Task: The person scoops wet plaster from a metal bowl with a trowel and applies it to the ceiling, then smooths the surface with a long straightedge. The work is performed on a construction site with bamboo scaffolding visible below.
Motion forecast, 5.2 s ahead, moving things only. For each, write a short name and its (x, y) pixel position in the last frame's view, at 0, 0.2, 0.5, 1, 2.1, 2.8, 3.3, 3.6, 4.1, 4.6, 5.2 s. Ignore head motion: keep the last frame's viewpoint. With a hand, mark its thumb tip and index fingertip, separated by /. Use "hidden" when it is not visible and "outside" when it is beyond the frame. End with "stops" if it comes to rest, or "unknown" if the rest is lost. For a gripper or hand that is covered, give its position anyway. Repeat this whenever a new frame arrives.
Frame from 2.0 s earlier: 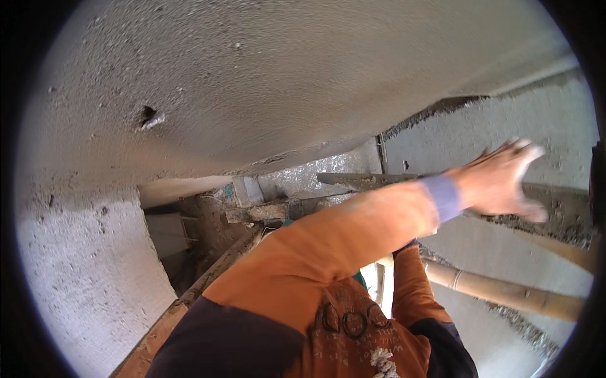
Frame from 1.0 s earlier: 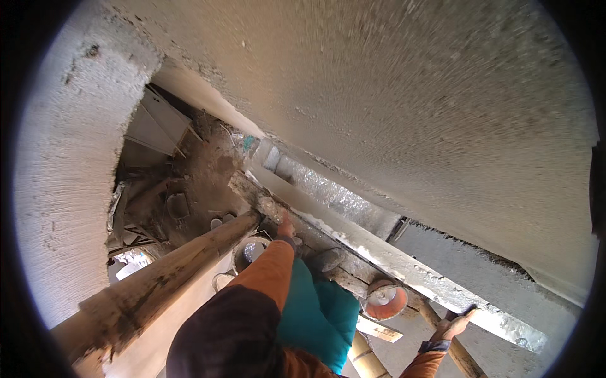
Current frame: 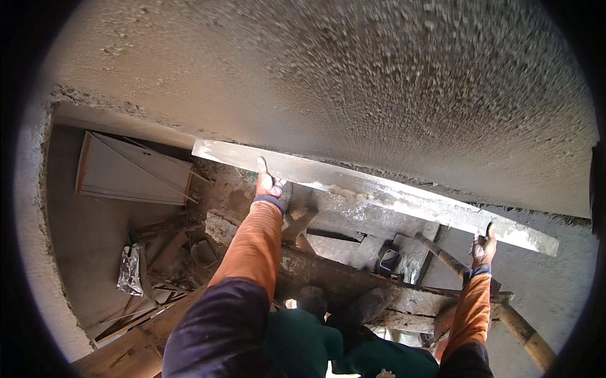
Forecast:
long aluminium straightedge: (375, 190) (378, 183) (383, 181) (377, 181) (383, 172) (443, 139) (551, 75) hidden (589, 209) (495, 164) (561, 127)
left hand: (256, 161)/(269, 162) (261, 156)/(273, 158) (263, 156)/(272, 157) (264, 154)/(272, 156) (205, 138)/(220, 138) (129, 98)/(158, 102) (68, 63)/(109, 63) unknown
right hand: (490, 225)/(488, 220) (491, 213)/(488, 210) (488, 201)/(486, 198) (496, 204)/(493, 201) (543, 210)/(536, 203) (589, 209)/(583, 203) unknown

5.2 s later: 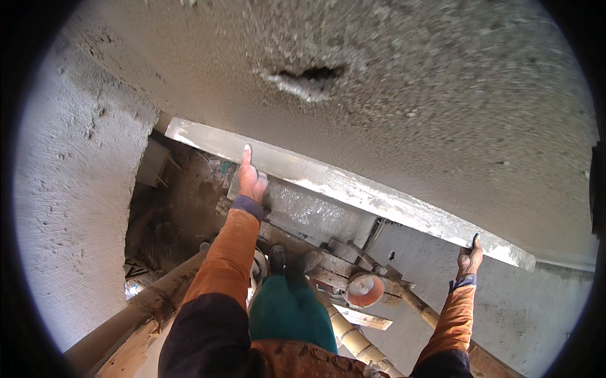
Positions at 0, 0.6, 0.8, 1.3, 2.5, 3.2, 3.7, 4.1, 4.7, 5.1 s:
long aluminium straightedge: (360, 192) (433, 202) (427, 199) (439, 192) (421, 140) (366, 187) (332, 218) (340, 230) (376, 195) (377, 191)
left hand: (247, 147)/(253, 144) (214, 115)/(228, 112) (213, 117)/(223, 112) (205, 108)/(213, 95) (187, 62)/(201, 57) (238, 135)/(243, 125) (239, 180)/(249, 176) (240, 186)/(251, 183) (238, 143)/(247, 136) (241, 136)/(247, 132)
right hand: (479, 237)/(477, 233) (502, 233)/(499, 230) (500, 237)/(498, 235) (522, 243)/(522, 239) (531, 222)/(529, 220) (458, 231)/(458, 229) (412, 250)/(413, 246) (415, 260)/(416, 256) (472, 235)/(472, 232) (476, 229)/(476, 228)

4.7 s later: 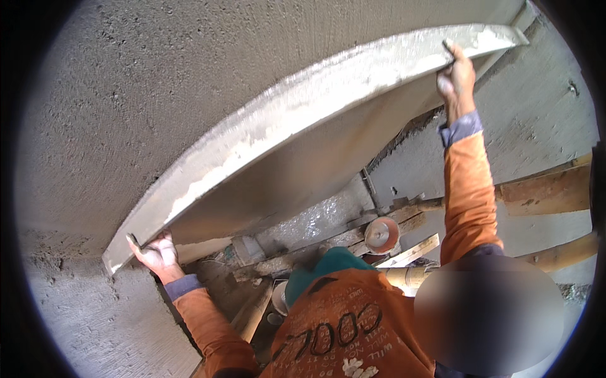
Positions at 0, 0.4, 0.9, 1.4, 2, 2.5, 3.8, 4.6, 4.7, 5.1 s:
long aluminium straightedge: (284, 115) (281, 110) (284, 160) (291, 183) (291, 189) (289, 190) (296, 185) (293, 192) (293, 190) (289, 183)
left hand: (126, 235)/(134, 221) (122, 226)/(130, 217) (161, 230)/(167, 224) (189, 235)/(193, 230) (196, 229)/(201, 226) (202, 226)/(206, 224) (203, 227)/(208, 222) (207, 227)/(212, 225) (202, 228)/(206, 225) (183, 232)/(193, 227)
right hand: (448, 45)/(445, 43) (442, 35)/(443, 36) (400, 99)/(399, 99) (365, 142)/(364, 141) (347, 160)/(346, 160) (336, 167)/(336, 167) (349, 160)/(349, 157) (342, 167)/(342, 165) (345, 165)/(344, 162) (359, 147)/(358, 144)

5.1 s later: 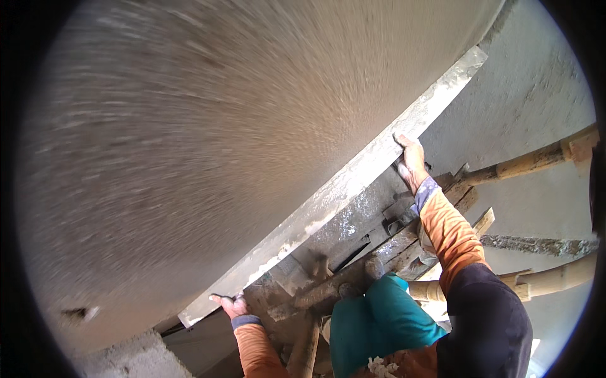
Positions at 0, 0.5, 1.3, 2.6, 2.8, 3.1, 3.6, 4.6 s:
long aluminium straightedge: (317, 210) (306, 201) (233, 232) (208, 156) (266, 178) (295, 198) (326, 203) (316, 215)
left hand: (208, 296)/(218, 285) (193, 303)/(203, 291) (144, 334)/(145, 318) (108, 331)/(113, 312) (140, 321)/(146, 306) (167, 313)/(172, 301) (205, 301)/(209, 291) (218, 287)/(223, 280)
right hand: (397, 134)/(394, 130) (433, 70)/(427, 67) (462, 8)/(451, 3) outside (452, 12)/(449, 11) (438, 59)/(433, 60) (414, 112)/(410, 112) (374, 160)/(373, 159)

